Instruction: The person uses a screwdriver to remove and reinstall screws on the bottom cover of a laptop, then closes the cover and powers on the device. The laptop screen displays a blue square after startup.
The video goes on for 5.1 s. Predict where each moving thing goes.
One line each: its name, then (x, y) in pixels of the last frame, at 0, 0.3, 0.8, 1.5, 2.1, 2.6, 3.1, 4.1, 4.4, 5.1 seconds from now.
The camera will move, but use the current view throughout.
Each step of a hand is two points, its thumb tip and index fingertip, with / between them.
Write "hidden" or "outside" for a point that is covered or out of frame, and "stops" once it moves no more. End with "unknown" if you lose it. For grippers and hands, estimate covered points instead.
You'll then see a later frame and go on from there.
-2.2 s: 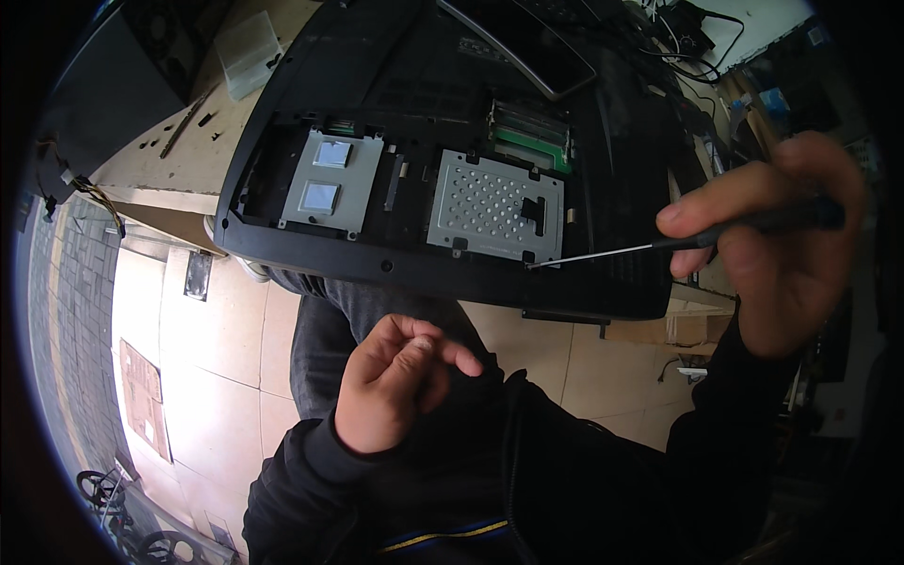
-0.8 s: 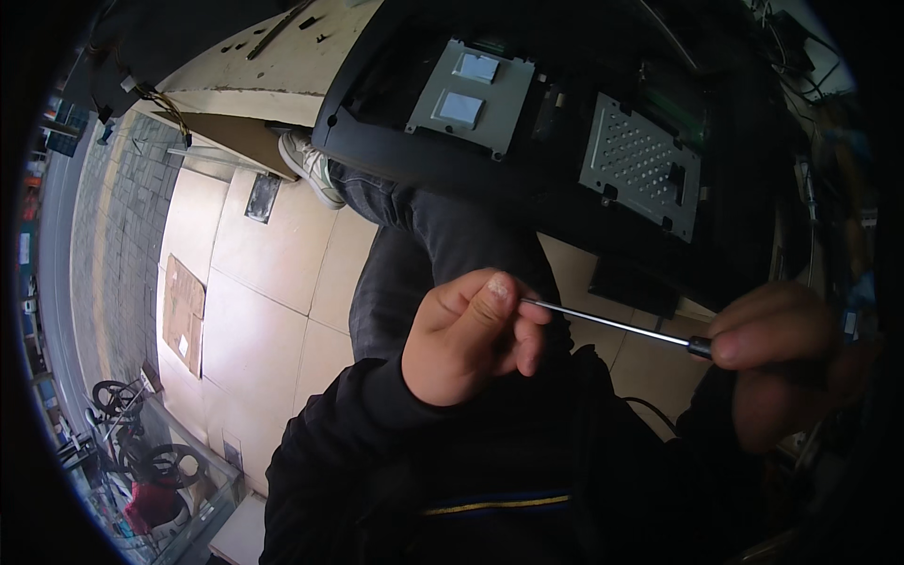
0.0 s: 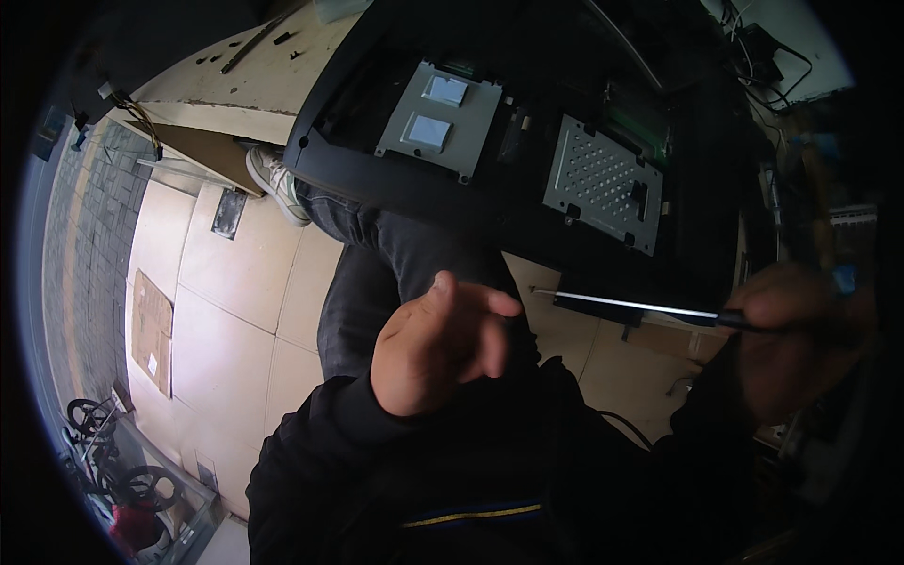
screwdriver with black and blue handle: (723, 318) (762, 246) (747, 230) (745, 181) (734, 171) (733, 174) (740, 174) (750, 151) (752, 155) (776, 172)
tiny metal screw: (535, 290) (578, 223) (570, 220) (570, 222) (567, 222) (564, 221) (568, 222) (564, 221) (570, 220) (573, 219)
left hand: (430, 263)/(515, 305) (444, 266)/(514, 311) (441, 265)/(511, 309) (437, 269)/(509, 308) (435, 269)/(506, 296) (439, 258)/(496, 246) (448, 275)/(492, 249) (457, 296)/(477, 274) (465, 310)/(483, 285) (453, 291)/(477, 288)
right hand: (797, 340)/(814, 274) (829, 276)/(830, 212) (832, 254)/(855, 144) (827, 151)/(804, 59) (806, 112)/(788, 28) (801, 123)/(791, 29) (795, 139)/(792, 27) unknown

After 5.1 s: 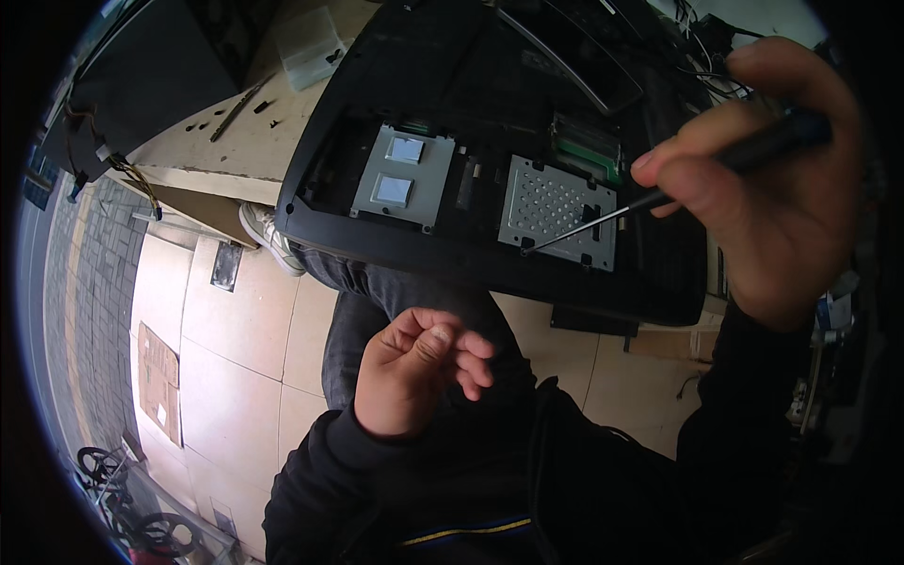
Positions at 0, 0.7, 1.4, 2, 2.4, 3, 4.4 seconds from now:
screwdriver with black and blue handle: (685, 182) (686, 198) (631, 336) (605, 346) (608, 325) (772, 206) (712, 140)
tiny metal screw: hidden hidden (468, 336) (462, 336) (449, 340) (628, 202) (590, 179)
left hand: (436, 327)/(457, 322) (429, 331)/(450, 313) (432, 335)/(452, 311) (437, 338)/(457, 317) (441, 344)/(459, 313) (418, 337)/(442, 315) unknown
right hand: (699, 190)/(717, 2) (711, 199)/(757, 38) (717, 346)/(732, 265) (685, 351)/(756, 249) (668, 335)/(661, 264) (825, 206)/(835, 129) (754, 115)/(758, 48)

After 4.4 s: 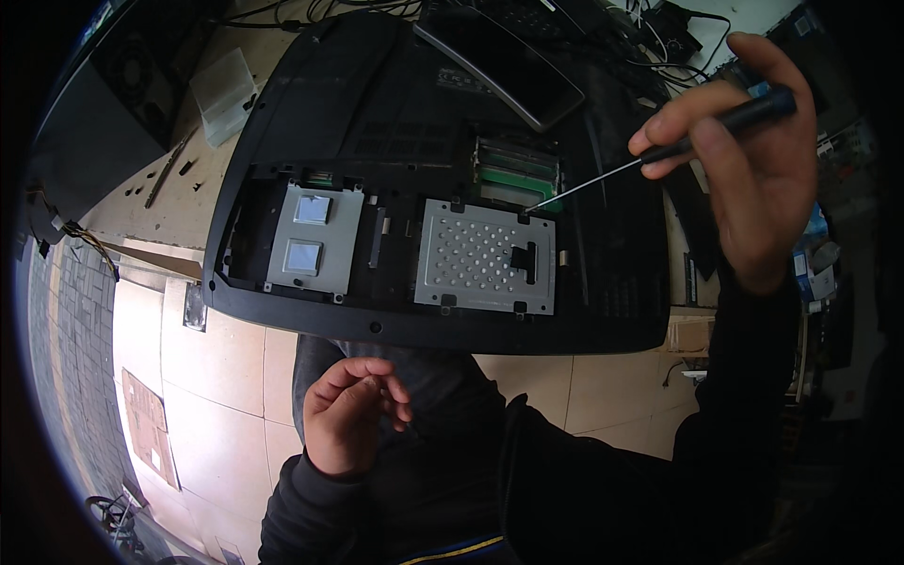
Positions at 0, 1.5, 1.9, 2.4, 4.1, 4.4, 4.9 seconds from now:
screwdriver with black and blue handle: (670, 150) (650, 117) (645, 111) (650, 123) (735, 193) (750, 327) (750, 284)
black smartphone: (501, 66) (501, 66) (501, 66) (501, 66) (672, 123) (723, 291) (735, 258)
right hand: (721, 116)/(724, 33) (644, 84)/outside (683, 54)/outside (659, 91)/(679, 8) (685, 180)/(718, 133) (719, 328)/(759, 303) (729, 282)/(754, 281)

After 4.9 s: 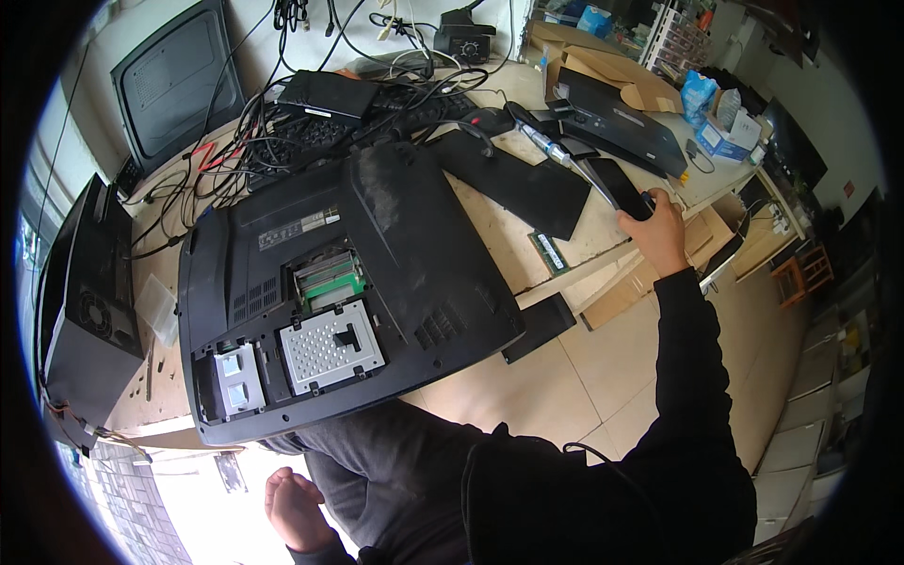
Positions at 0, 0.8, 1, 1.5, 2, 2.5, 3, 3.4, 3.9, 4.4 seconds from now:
screwdriver with black and blue handle: (648, 199) (511, 168) (523, 164) (409, 322) (315, 354) (304, 335) (378, 219) (383, 249) (448, 354) (446, 370)
black plastic laptop cover panel: (511, 181) (496, 178) (516, 176) (318, 345) (268, 369) (263, 364) (286, 356) (305, 341) stops
left hand: (283, 478)/(287, 470) (290, 482)/(295, 474) (293, 482)/(297, 474) (289, 474)/(290, 460) (250, 430)/(210, 401) (232, 409)/(182, 364) (234, 415)/(183, 365) (224, 419)/(192, 373) (218, 424)/(184, 382) (219, 429)/(194, 386)
right hand: (624, 214)/(652, 193) (511, 215)/(511, 153) (528, 195)/(517, 148) (472, 360)/(362, 288) (357, 388)/(281, 338) (353, 369)/(270, 321) (391, 275)/(354, 191) (391, 301)/(372, 227) (422, 360)/(404, 314) (420, 366)/(409, 325)

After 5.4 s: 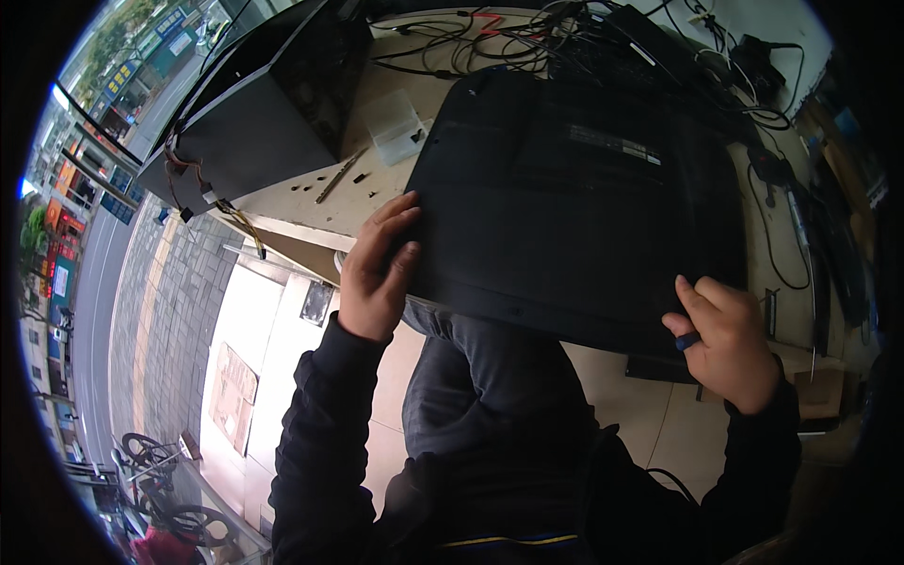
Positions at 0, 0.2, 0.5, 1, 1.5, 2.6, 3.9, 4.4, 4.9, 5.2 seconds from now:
screwdriver with black and blue handle: (696, 335) (702, 342) (690, 344) (738, 348) (738, 132) (716, 118) (713, 113) (711, 126) (711, 124) (810, 244)
left hand: (409, 247)/(414, 212) (413, 248)/(420, 218) (406, 251)/(419, 215) (628, 369)/(659, 269) (684, 310)/(661, 216) (675, 297)/(648, 195) (673, 291)/(646, 193) (639, 334)/(669, 292) (610, 349)/(648, 309) (432, 294)/(443, 255)
right hand: (671, 318)/(680, 285) (675, 325)/(685, 287) (664, 323)/(679, 287) (708, 322)/(719, 281) (778, 55)/(771, 36) (744, 57)/(738, 23) (715, 78)/(714, 39) (750, 64)/(746, 28) (747, 75)/(741, 30) (803, 198)/(810, 157)

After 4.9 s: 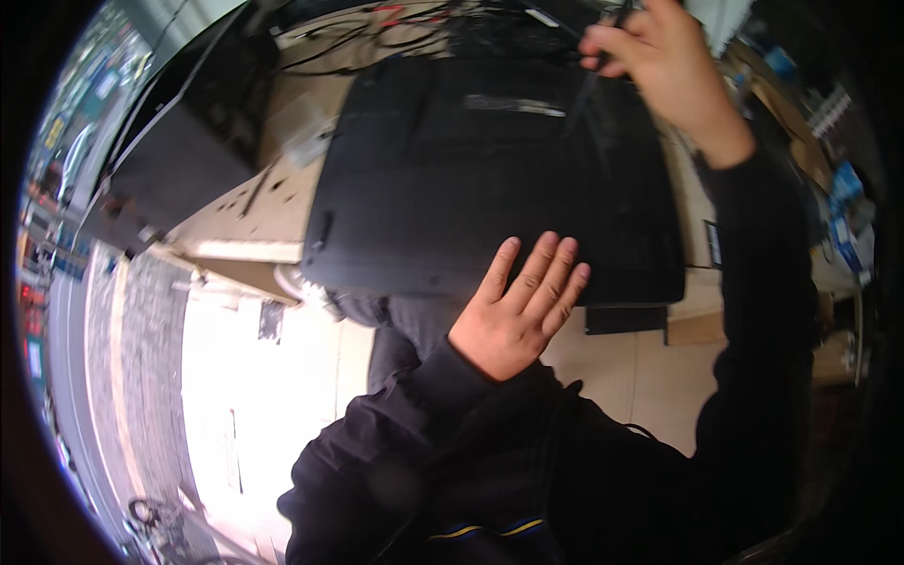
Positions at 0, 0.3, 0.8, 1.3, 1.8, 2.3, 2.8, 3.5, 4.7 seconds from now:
screwdriver with black and blue handle: (599, 65) (734, 163) (618, 350) (660, 333) (702, 312) (797, 328) hidden hidden (554, 146)
black laptop: (494, 177) (494, 177) (486, 175) (520, 220) (559, 226) (630, 198) (722, 88) outside (459, 112)
black plastic laptop cover panel: (459, 212) (459, 212) (463, 218) (503, 273) (553, 281) (637, 262) (751, 173) (702, 27) hidden
left hand: (539, 304)/(569, 258) (356, 285)/(356, 245) (326, 242)/(345, 253) (376, 339)/(392, 329) (353, 250)/(402, 259) (443, 283)/(462, 252) (458, 192)/(520, 166) (425, 79)/(510, 55) (443, 109)/(495, 102)
right hand: (631, 10)/outside (716, 119)/(719, 79) (587, 372)/(590, 364) (639, 289)/(616, 321) (673, 286)/(662, 285) (723, 354)/(735, 287) unknown

